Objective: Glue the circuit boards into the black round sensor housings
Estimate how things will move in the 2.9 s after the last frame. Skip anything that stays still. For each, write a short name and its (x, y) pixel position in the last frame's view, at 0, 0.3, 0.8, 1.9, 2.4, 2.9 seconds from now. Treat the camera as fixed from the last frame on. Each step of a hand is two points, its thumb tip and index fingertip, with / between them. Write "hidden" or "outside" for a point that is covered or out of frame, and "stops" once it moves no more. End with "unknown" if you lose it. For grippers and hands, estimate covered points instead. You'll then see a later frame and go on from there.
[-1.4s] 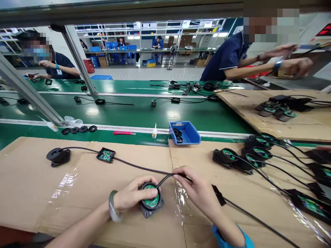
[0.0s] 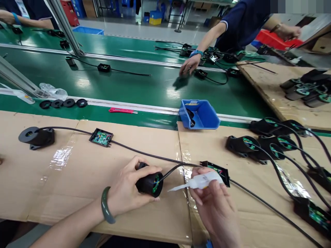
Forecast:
small white glue bottle: (204, 181) (200, 193) (191, 201) (213, 198) (182, 197) (191, 191)
left hand: (157, 200)/(161, 170) (155, 193)/(160, 170) (152, 188)/(161, 171) (161, 201)/(157, 172) (164, 212)/(156, 176) (162, 210)/(155, 176)
right hand: (210, 178)/(199, 173) (197, 194)/(192, 183) (180, 200)/(177, 189) (205, 201)/(203, 188) (172, 196)/(174, 186) (190, 194)/(188, 182)

